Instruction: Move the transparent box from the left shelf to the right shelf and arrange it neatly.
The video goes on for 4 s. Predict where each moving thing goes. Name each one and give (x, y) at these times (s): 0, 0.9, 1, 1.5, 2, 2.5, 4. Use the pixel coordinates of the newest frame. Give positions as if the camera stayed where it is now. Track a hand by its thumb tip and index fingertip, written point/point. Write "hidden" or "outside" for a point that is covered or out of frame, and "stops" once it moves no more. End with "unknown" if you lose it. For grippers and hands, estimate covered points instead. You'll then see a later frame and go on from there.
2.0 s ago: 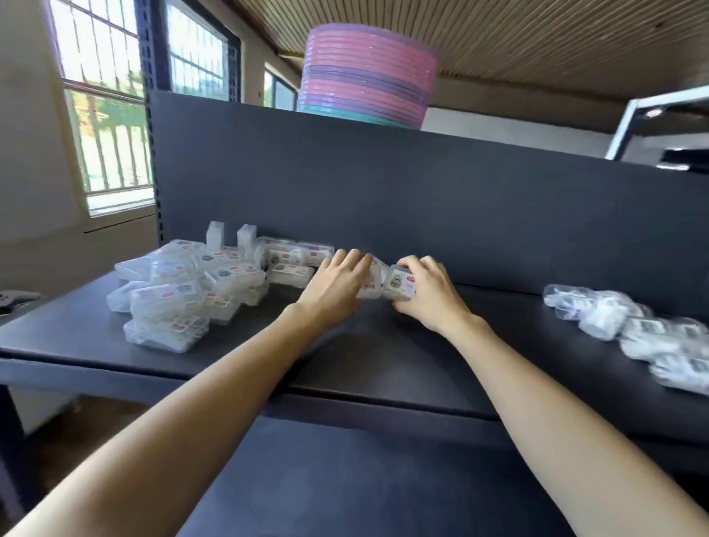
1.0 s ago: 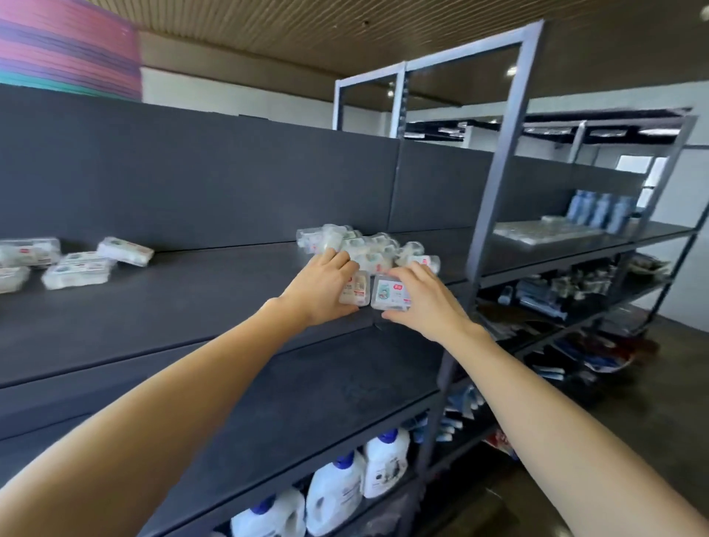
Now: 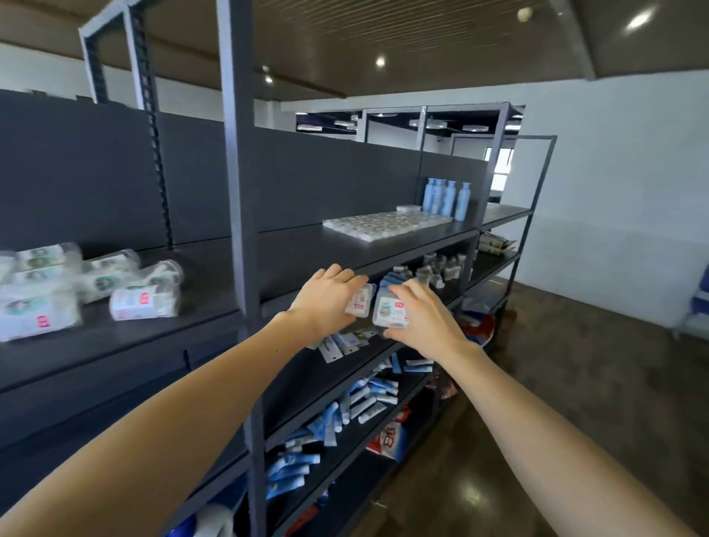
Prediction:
transparent labeled box: (358, 300) (418, 238) (422, 235) (433, 216) (425, 211) (420, 210) (416, 213)
transparent labeled box: (391, 311) (438, 248) (441, 242) (452, 221) (438, 211) (429, 211) (415, 213)
left hand: (358, 311)/(367, 271) (419, 244)/(425, 223) (424, 241)/(428, 221) (439, 222)/(439, 203) (432, 215)/(428, 203) (429, 213)/(423, 203) (421, 207)/(418, 209)
right hand: (384, 332)/(390, 285) (435, 257)/(439, 231) (439, 251)/(442, 226) (452, 227)/(454, 207) (438, 216)/(439, 201) (433, 215)/(433, 204) (427, 209)/(421, 206)

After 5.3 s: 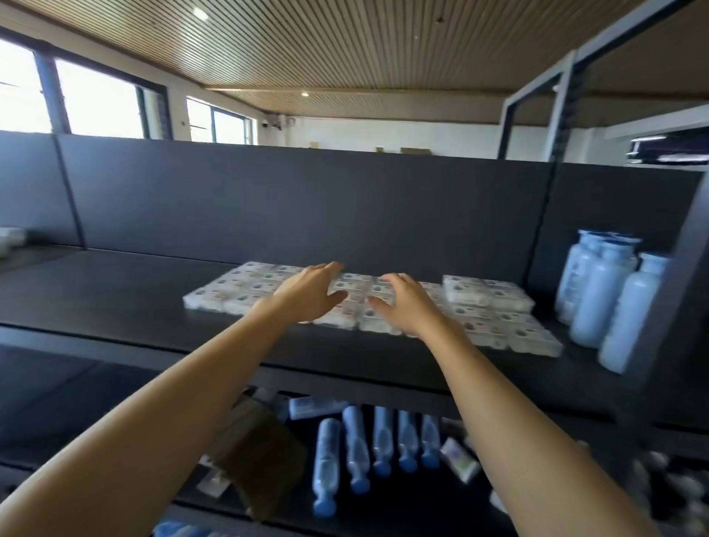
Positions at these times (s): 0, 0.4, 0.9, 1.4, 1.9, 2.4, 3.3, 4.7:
left hand: (346, 291)/(340, 261) (134, 324)/(137, 287) outside outside outside outside outside outside
right hand: (366, 296)/(383, 275) (156, 323)/(194, 276) outside outside outside outside outside outside

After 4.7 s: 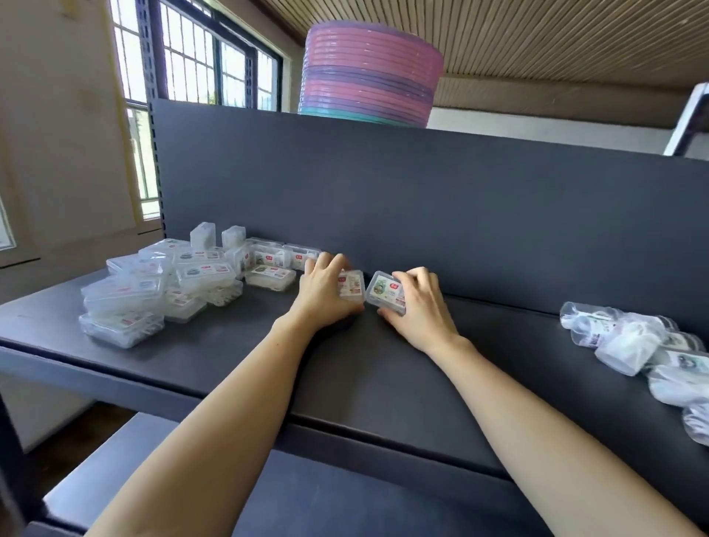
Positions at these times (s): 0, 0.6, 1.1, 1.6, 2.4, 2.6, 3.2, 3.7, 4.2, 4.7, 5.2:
transparent labeled box: (349, 286) (443, 326) (627, 394) outside hidden outside outside outside outside outside outside
transparent labeled box: (387, 291) (488, 342) outside outside hidden hidden outside outside outside outside outside
left hand: (363, 305)/(349, 272) (452, 358)/(451, 309) (646, 439)/(640, 367) outside unknown
right hand: (381, 311)/(395, 276) (482, 365)/(496, 325) (699, 466)/outside outside unknown

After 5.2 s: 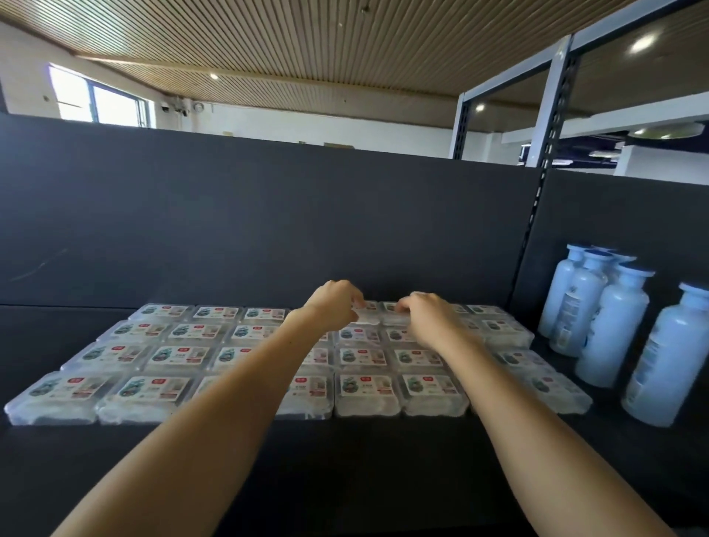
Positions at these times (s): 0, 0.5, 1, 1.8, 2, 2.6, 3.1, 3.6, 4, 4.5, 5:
left hand: (353, 315)/(361, 302) (351, 312)/(363, 304) (373, 314)/(365, 306) outside outside unknown
right hand: (421, 318)/(396, 306) (415, 320)/(398, 309) (397, 324)/(396, 305) (24, 433)/(47, 356) outside unknown

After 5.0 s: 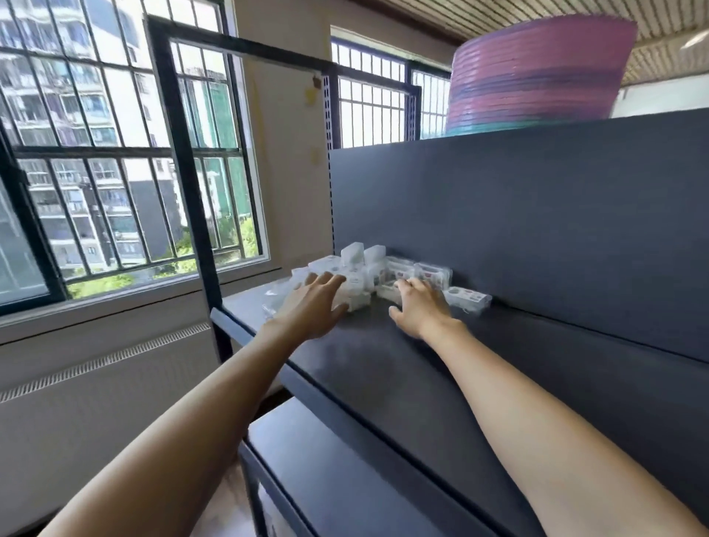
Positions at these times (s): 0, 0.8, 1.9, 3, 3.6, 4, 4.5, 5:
transparent labeled box: (347, 286) (360, 292) (398, 303) hidden hidden hidden hidden hidden
transparent labeled box: (390, 292) (393, 301) (440, 318) hidden hidden hidden hidden hidden
left hand: (347, 304)/(343, 275) (367, 302)/(360, 279) (399, 322)/(394, 288) unknown
right hand: (390, 305)/(399, 284) (385, 307)/(399, 294) (416, 334)/(433, 297) unknown

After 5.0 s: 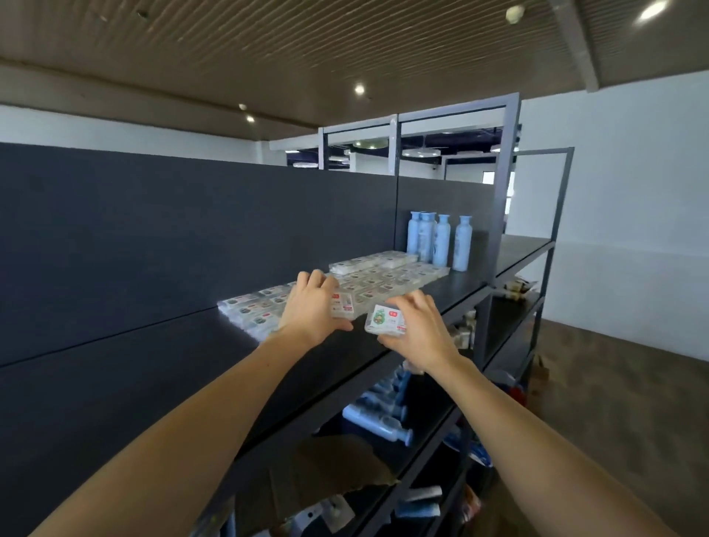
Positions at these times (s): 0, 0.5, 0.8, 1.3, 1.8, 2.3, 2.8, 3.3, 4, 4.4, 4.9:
transparent labeled box: (341, 306) (383, 277) (384, 272) (380, 271) (378, 271) (376, 267) (369, 267) (371, 267) (378, 266) (378, 266) hidden
transparent labeled box: (387, 320) (421, 279) (412, 271) (395, 268) (390, 268) (384, 264) (379, 264) (379, 264) (389, 261) (389, 261) hidden
left hand: (354, 322)/(335, 279) (395, 285)/(369, 261) (394, 279)/(371, 260) (385, 275)/(373, 267) (380, 273)/(367, 267) (374, 271)/(368, 267) (366, 269)/(361, 264) (368, 269)/(361, 262) (370, 262)/(352, 248) (341, 318)/(312, 309) outside
right hand: (378, 338)/(385, 300) (416, 292)/(416, 266) (409, 281)/(412, 264) (393, 272)/(389, 265) (391, 269)/(386, 263) (389, 267)/(377, 259) (385, 265)/(370, 254) (385, 266)/(371, 258) (388, 267)/(374, 258) (357, 309)/(335, 291) outside/(151, 535)

